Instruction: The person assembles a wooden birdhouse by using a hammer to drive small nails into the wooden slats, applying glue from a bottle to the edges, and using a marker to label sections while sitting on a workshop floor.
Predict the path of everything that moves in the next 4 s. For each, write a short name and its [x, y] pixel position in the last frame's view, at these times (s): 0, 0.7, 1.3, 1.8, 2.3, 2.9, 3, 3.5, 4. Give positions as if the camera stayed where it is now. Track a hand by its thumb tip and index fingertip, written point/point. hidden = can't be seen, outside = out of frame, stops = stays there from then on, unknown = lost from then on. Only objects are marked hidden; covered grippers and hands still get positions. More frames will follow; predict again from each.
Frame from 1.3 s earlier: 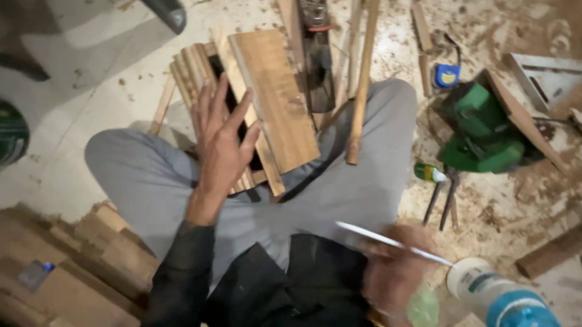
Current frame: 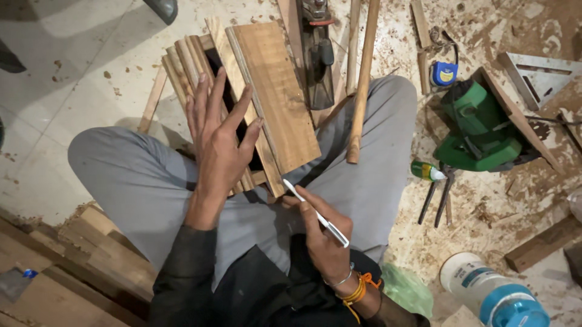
white pen: [316, 213] [306, 214] [276, 63] [267, 49] [264, 53] [325, 87] [358, 132] [381, 248] [381, 248]
thin pale wooden strip: [245, 107] [241, 101] [244, 101] [233, 64] [236, 67] [256, 93] [250, 107] [282, 53] [492, 90]
left hand: [259, 125]/[251, 90] [257, 120]/[248, 87] [251, 115]/[219, 61] [250, 113]/[236, 85] [253, 114]/[238, 87] [265, 115]/[241, 92] [257, 112]/[231, 87] [301, 50]/[299, 28] [520, 104]/[530, 92]
right hand: [301, 203]/[295, 188] [297, 204]/[290, 188] [252, 50]/[256, 38] [239, 26]/[237, 18] [241, 29]/[242, 20] [308, 77]/[303, 84] [351, 129]/[345, 137] [425, 224]/[435, 224] [435, 165]/[452, 162]

